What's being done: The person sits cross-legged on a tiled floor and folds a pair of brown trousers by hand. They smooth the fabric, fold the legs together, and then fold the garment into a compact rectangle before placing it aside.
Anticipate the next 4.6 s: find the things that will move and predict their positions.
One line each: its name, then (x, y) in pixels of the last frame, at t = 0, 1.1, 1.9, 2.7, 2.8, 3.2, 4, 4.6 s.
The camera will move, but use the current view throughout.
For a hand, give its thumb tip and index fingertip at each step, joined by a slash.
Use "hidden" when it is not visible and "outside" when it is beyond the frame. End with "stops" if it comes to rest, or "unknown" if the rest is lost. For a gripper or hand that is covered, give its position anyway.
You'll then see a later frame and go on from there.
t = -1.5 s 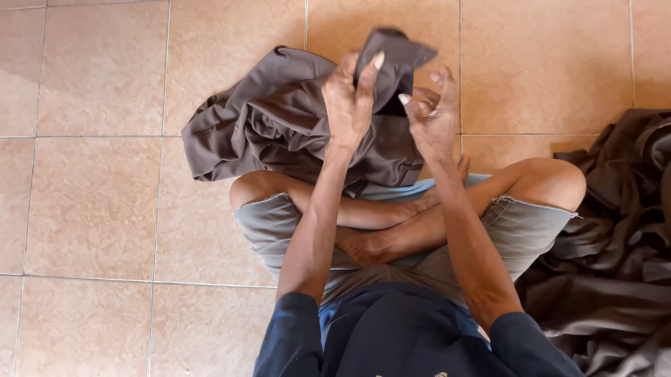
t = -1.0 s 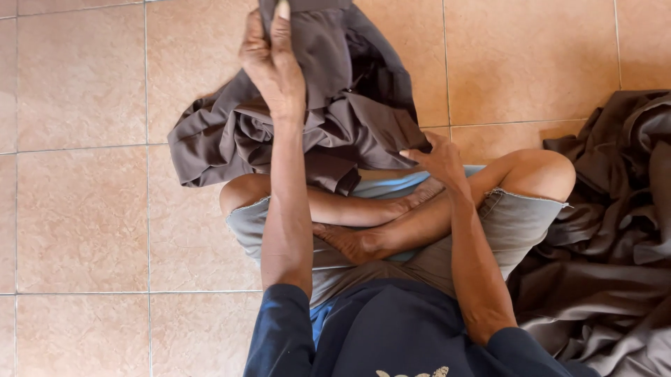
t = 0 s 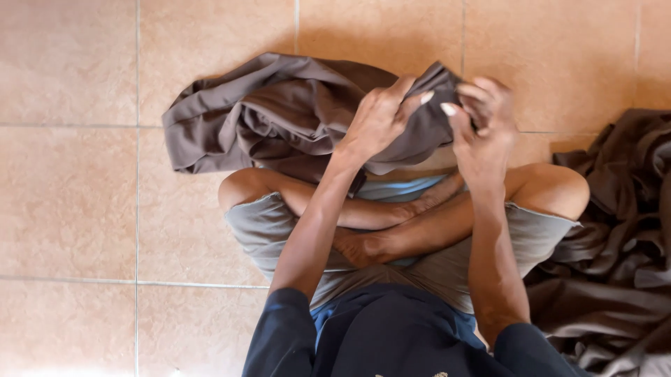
brown trousers: (309, 115) (381, 87) (434, 82) (407, 94) (406, 94) (400, 95) (381, 86) (349, 16)
left hand: (425, 101)/(419, 93) (385, 53)/(374, 62) (259, 107)/(245, 114) (230, 120)/(217, 129) (228, 117)/(227, 117) (233, 85)/(237, 91) (155, 76)/(167, 94) (86, 21)/(101, 18)
right hand: (450, 101)/(478, 78) (315, 159)/(317, 137) (450, 143)/(457, 140) (459, 136)/(455, 137) (458, 129)/(453, 123) (354, 131)/(348, 129) (497, 100)/(495, 81) (582, 50)/(579, 32)

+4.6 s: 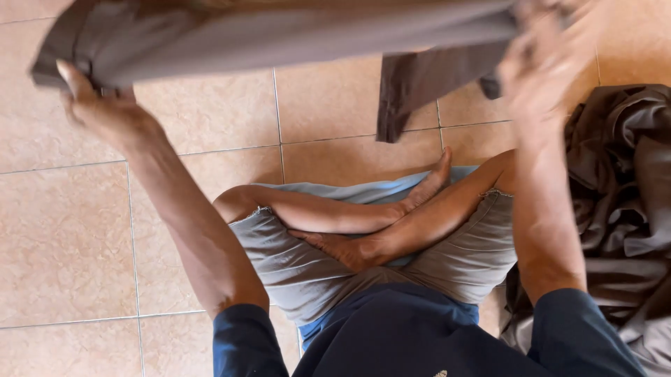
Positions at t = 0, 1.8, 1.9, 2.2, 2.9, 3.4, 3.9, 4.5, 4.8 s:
brown trousers: (315, 37) (310, 117) (313, 115) (312, 117) (299, 104) (290, 111) (274, 119) (259, 125) (258, 122)
left hand: (71, 67)/(84, 63) (301, 171)/(301, 167) (317, 177)/(311, 164) (388, 143)/(377, 114) (275, 92)/(266, 92) (331, 140)/(288, 117) (289, 132)/(257, 103) (286, 137)/(244, 121) (299, 140)/(265, 120)
right hand: (532, 43)/(526, 28) (445, 136)/(443, 137) (451, 131)/(450, 128) (452, 123)/(453, 124) (460, 117)/(461, 89) (439, 129)/(439, 99) (423, 129)/(423, 92) (404, 142)/(405, 111) (430, 93)/(447, 83)

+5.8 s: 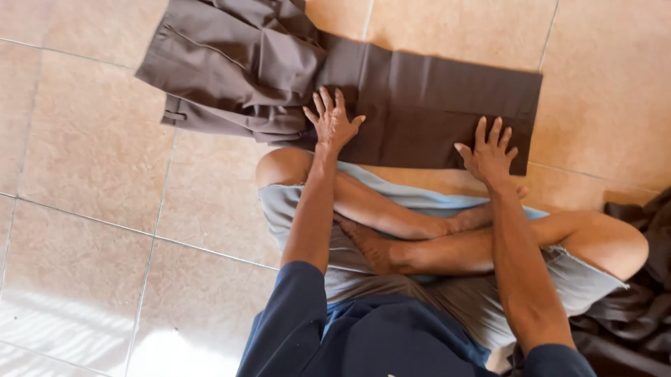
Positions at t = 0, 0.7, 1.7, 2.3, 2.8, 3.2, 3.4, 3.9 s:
brown trousers: (335, 84) (348, 89) (351, 94) (364, 90) (356, 96) (348, 96) (342, 94) (348, 101)
left hand: (359, 114)/(338, 90) (293, 95)/(291, 90) (258, 105)/(243, 122) (417, 88)/(416, 64) (457, 175)/(455, 158) (354, 137)/(350, 127) (346, 140)/(333, 125) (360, 146)/(352, 153)
right hand: (458, 145)/(484, 118) (458, 148)/(484, 122) (459, 148)/(484, 123) (502, 124)/(496, 118) (493, 135)/(503, 126) (524, 135)/(531, 132) (515, 142)/(531, 142) (518, 139)/(546, 134)

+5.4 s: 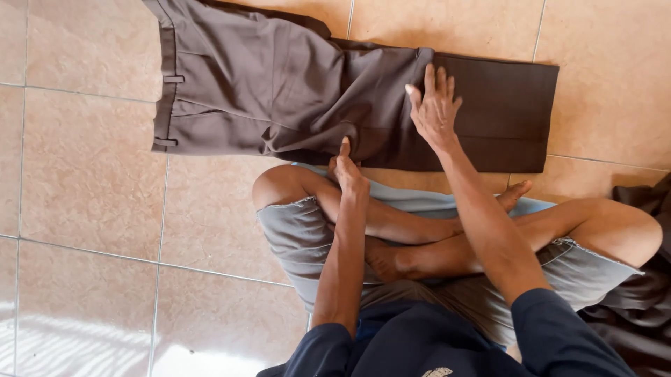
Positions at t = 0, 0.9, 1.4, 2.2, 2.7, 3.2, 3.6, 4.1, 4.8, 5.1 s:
brown trousers: (346, 96) (343, 95) (340, 97) (359, 100) (311, 89) (366, 96) (358, 93) (391, 84) (398, 84) (402, 83)
left hand: (344, 141)/(346, 153) (332, 125)/(319, 114) (327, 121)/(309, 106) (461, 148)/(450, 123) (454, 169)/(444, 161) (407, 122)/(383, 115) (369, 118)/(349, 110) (397, 109)/(382, 98) (423, 161)/(423, 146) (427, 153)/(425, 154)
right hand: (413, 86)/(434, 62) (512, 100)/(514, 88) (524, 116)/(541, 114) (567, 51)/(594, 62) (465, 98)/(481, 103) (533, 105)/(525, 120) (501, 115)/(511, 121) (530, 123)/(544, 130) (467, 156)/(469, 150) (464, 162)/(466, 154)

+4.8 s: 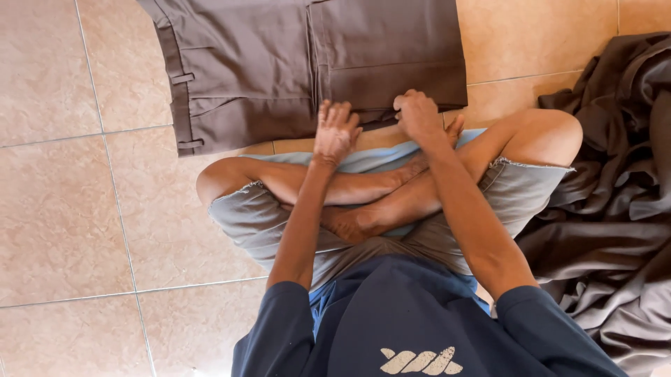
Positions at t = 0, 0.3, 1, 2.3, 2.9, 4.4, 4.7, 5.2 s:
brown trousers: (312, 63) (316, 61) (311, 68) (271, 62) (295, 73) (334, 68) (330, 65) (329, 72)
left hand: (359, 131)/(354, 116) (359, 121)/(358, 123) (339, 112)/(326, 87) (340, 107)/(346, 101) (331, 121)/(335, 125) (293, 101)/(276, 96) (290, 90)/(268, 86) (281, 102)/(271, 107)
right hand: (399, 115)/(400, 109) (399, 122)/(398, 114) (423, 70)/(434, 77) (227, 35)/(234, 23) (365, 74)/(378, 72) (364, 62)/(382, 44) (345, 60)/(367, 41) (352, 71)/(367, 43)

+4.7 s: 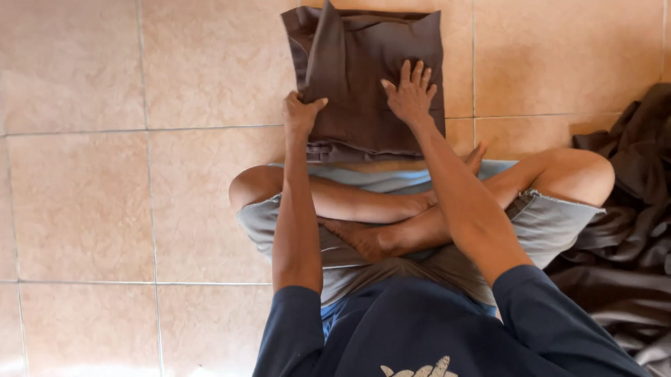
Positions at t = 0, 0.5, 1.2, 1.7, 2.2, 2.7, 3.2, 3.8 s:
brown trousers: (369, 86) (368, 92) (311, 41) (372, 84) (368, 66) (372, 64) (382, 83) (383, 80)
left hand: (329, 106)/(308, 101) (320, 117)/(308, 120) (395, 26)/(392, 31) (396, 150)/(391, 130) (335, 140)/(322, 136) (311, 116)/(303, 117) (326, 124)/(318, 136) (294, 80)/(281, 85)
right hand: (384, 82)/(407, 66) (390, 93)/(407, 68) outside/(385, 3) (415, 117)/(430, 123) (432, 87)/(446, 76) (446, 87)/(453, 88) (405, 109)/(412, 84) (363, 167)/(355, 149)

